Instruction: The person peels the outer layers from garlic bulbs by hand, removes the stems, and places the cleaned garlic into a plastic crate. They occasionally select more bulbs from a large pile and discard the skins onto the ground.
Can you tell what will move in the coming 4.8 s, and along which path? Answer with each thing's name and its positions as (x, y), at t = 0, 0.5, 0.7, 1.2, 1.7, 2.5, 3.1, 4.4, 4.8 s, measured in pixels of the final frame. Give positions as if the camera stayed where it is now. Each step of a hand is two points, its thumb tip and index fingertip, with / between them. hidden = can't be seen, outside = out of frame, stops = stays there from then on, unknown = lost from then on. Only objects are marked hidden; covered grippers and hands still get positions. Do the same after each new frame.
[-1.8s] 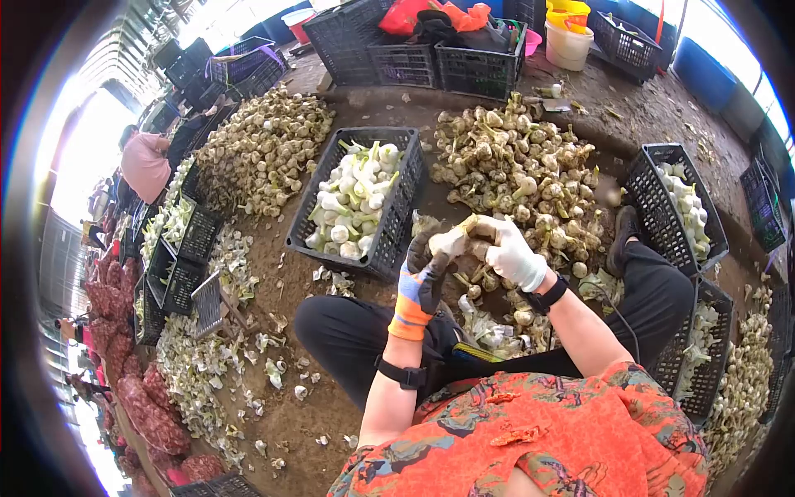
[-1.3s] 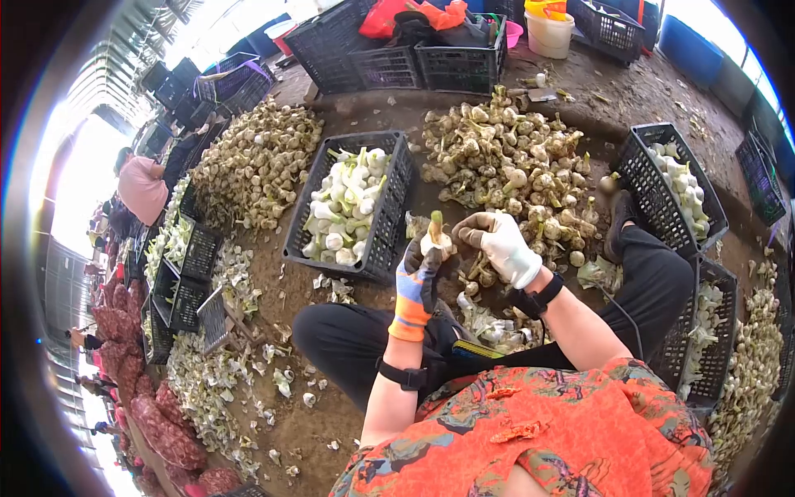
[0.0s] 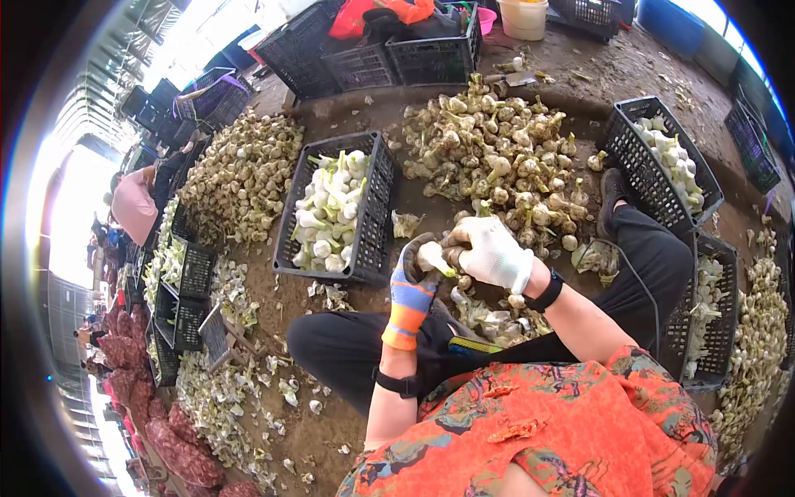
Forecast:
garlic bulb with short green stem: (431, 256) (418, 244) (423, 241) (406, 242) hidden hidden hidden hidden hidden
garlic bulb with long thin stem: hidden hidden hidden hidden hidden (424, 253) (439, 250) (437, 246) (445, 246)
left hand: (443, 266)/(430, 238) (413, 253)/(403, 239) (414, 254)/(408, 244) (391, 254)/(386, 238) (392, 256)/(383, 250) (438, 262)/(417, 239) (452, 264)/(430, 237) (439, 250)/(429, 230) (457, 257)/(440, 229)
right hand: (453, 255)/(451, 246) (439, 264)/(440, 252) (448, 253)/(447, 240) (482, 256)/(485, 253) (457, 280)/(458, 272) (427, 246)/(420, 242) (439, 244)/(432, 240) (451, 249)/(445, 237) (461, 241)/(457, 236)

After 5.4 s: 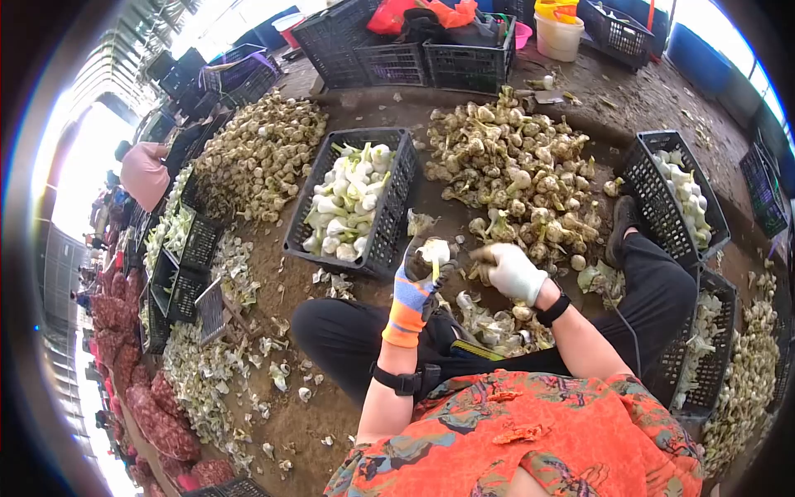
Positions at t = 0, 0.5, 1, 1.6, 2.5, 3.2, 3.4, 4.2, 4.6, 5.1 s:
left hand: (445, 269)/(428, 230) (453, 273)/(439, 236) (437, 254)/(428, 244) (439, 261)/(429, 251) (362, 222)/(367, 216) (478, 260)/(456, 230) (478, 261)/(454, 231) (475, 270)/(464, 233) (476, 272)/(464, 238) (445, 251)/(432, 232)
right hand: (482, 270)/(475, 259) (468, 253)/(466, 248) (463, 255)/(465, 244) (459, 261)/(459, 249) (489, 276)/(489, 266) (471, 236)/(466, 229) (481, 241)/(471, 231) (500, 233)/(496, 225) (475, 255)/(476, 247) (470, 255)/(470, 244)

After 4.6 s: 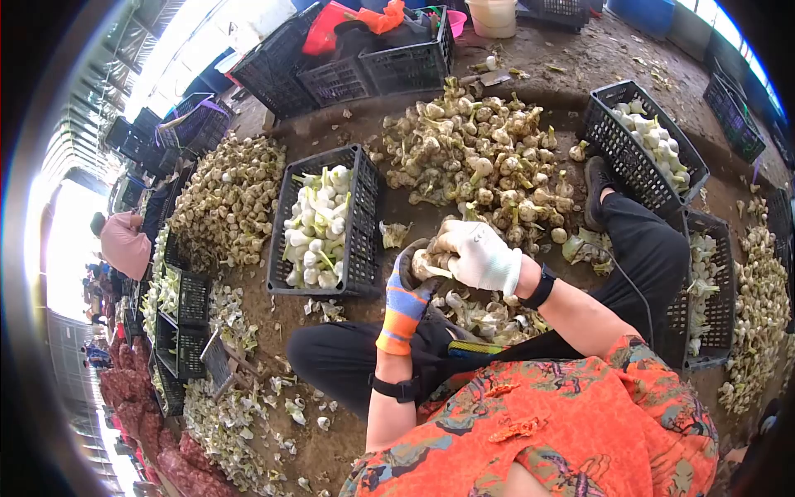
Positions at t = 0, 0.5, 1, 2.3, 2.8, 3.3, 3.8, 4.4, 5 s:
garlic bulb with slender stem: (426, 265) (409, 254) (385, 258) hidden hidden hidden hidden hidden hidden
large garlic bulb with thick stem: hidden hidden hidden (423, 254) (431, 259) (423, 288) (393, 273) (374, 259) (589, 85)
left hand: (445, 276)/(426, 244) (411, 262)/(395, 246) (371, 260)/(368, 245) (425, 271)/(404, 245) (436, 281)/(410, 240) (442, 291)/(401, 252) (406, 267)/(394, 257) (346, 265)/(361, 242) (526, 113)/(508, 94)
right hand: (439, 260)/(439, 251) (434, 261)/(433, 250) (486, 299)/(482, 300) (448, 252)/(429, 238) (452, 228)/(446, 226) (432, 274)/(424, 268) (422, 257)/(420, 255) (491, 292)/(494, 293) (470, 222)/(469, 212)

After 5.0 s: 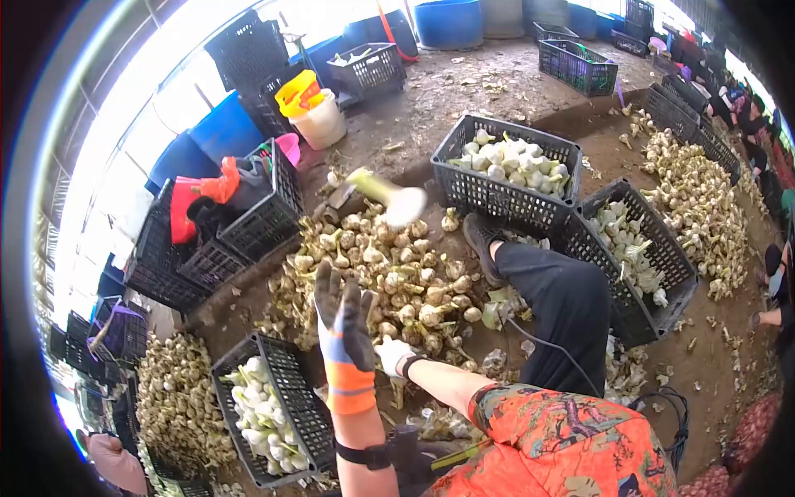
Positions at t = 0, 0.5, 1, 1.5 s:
brown unpeeled garlic bulb: hidden (370, 368) (338, 400) (326, 444)
left hand: (350, 293)/(329, 269) (340, 428)/(325, 423) (355, 405)/(330, 405) (350, 438)/(305, 440)
right hand: (384, 359)/(379, 348) (378, 380)/(368, 369) (341, 400)/(334, 401) (324, 448)/(316, 442)

